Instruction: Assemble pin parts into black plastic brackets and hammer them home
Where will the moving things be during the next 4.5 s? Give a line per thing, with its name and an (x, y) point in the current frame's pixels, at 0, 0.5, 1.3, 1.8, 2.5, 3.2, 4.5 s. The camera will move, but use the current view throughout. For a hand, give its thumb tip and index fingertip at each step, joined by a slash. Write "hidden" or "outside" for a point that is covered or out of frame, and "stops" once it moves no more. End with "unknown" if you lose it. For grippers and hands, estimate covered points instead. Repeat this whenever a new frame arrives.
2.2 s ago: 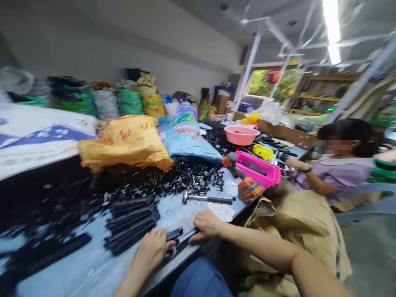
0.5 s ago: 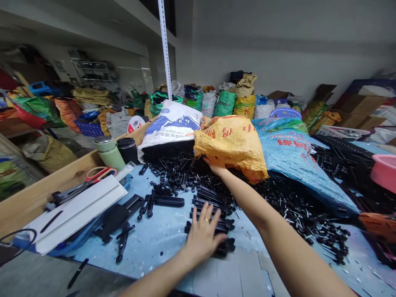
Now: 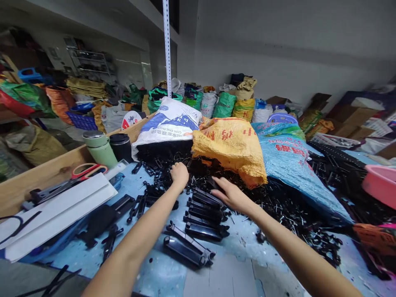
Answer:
black plastic bracket: hidden (249, 250) (254, 273) (241, 235) (246, 272) (238, 285) outside
narrow black plastic arm: hidden hidden (224, 282) (227, 277) (232, 269) hidden hidden
left hand: (183, 167)/(182, 167) (181, 274)/(188, 269) (222, 284)/(226, 280) (229, 283)/(231, 263) (233, 283)/(236, 258) (220, 295)/(232, 269) outside/(239, 280)
right hand: (212, 192)/(209, 179) (251, 259)/(247, 243) (258, 286)/(249, 260) (240, 247)/(242, 224) (242, 287)/(234, 248) (282, 211)/(278, 201) outside

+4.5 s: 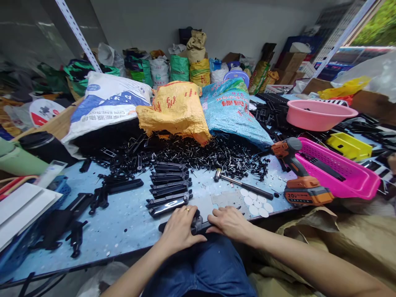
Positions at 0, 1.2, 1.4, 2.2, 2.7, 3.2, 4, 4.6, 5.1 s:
black plastic bracket: (197, 224) (199, 220) (195, 216) (195, 216) (195, 216) (205, 216) (200, 218) (194, 268) (196, 251)
left hand: (205, 237)/(198, 213) (208, 218)/(203, 200) (201, 172)/(198, 171) (175, 214)/(176, 212) (175, 223)/(183, 212) (215, 227)/(208, 211) (203, 234)/(199, 210) (178, 271)/(177, 268) (190, 265)/(191, 225)
right hand: (207, 232)/(212, 223) (211, 225)/(216, 214) (217, 214)/(223, 209) (221, 177)/(217, 175) (209, 209)/(211, 210) (216, 226)/(209, 209) (212, 222)/(206, 209) (216, 271)/(223, 255) (203, 211)/(204, 194)

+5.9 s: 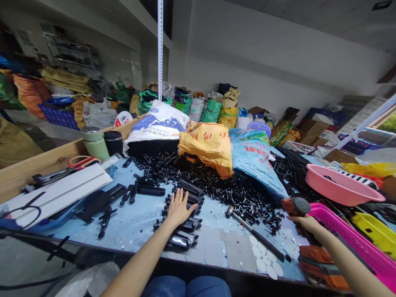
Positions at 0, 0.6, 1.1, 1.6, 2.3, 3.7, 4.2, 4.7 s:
orange and grey cordless drill: (311, 235) (208, 171) (189, 168) (187, 177) (184, 178) (192, 195) (221, 175) (217, 182)
left hand: (198, 204)/(188, 193) (209, 208)/(200, 193) (210, 209)/(199, 194) (210, 219)/(197, 202) (207, 229)/(198, 209) (203, 224)/(195, 209) (194, 200)/(195, 191) (193, 200)/(194, 190)
right hand: (286, 215)/(293, 219) (204, 177)/(201, 173) (197, 180)/(196, 177) (187, 190)/(191, 189) (185, 192)/(187, 192) (191, 211)/(187, 205) (215, 185)/(216, 185) (215, 196)/(216, 197)

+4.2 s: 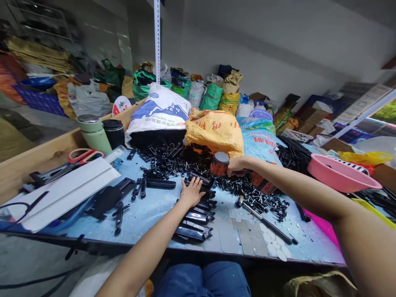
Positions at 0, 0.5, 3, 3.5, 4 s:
orange and grey cordless drill: (236, 167) (233, 175) (332, 221) (326, 227) (326, 227)
black plastic bracket: (195, 218) (195, 218) (195, 218) (195, 218) (181, 260)
black plastic bracket: (191, 233) (191, 233) (189, 226) (185, 232) (172, 275)
bunch of black plastic brackets: (198, 202) (198, 202) (198, 202) (198, 202) (183, 256)
left hand: (204, 191)/(203, 182) (203, 191)/(203, 181) (171, 232)/(167, 225) (173, 251)/(170, 258) (167, 265)/(166, 255)
right hand: (227, 177)/(228, 177) (230, 188)/(230, 189) (315, 201)/(322, 199) (202, 186)/(196, 177) (185, 252)/(177, 228)

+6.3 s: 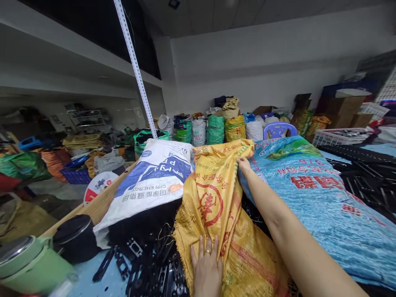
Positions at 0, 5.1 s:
left hand: (214, 263)/(217, 238) outside

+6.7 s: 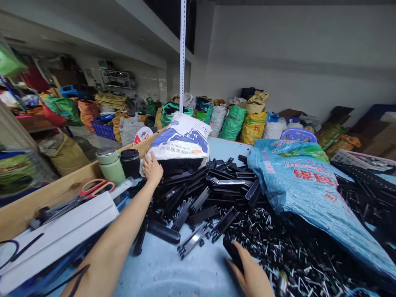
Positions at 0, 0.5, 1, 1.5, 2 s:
black plastic bracket: (234, 254) (232, 264) (231, 274) (241, 249) outside
narrow black plastic arm: hidden hidden (173, 179) (210, 254) outside

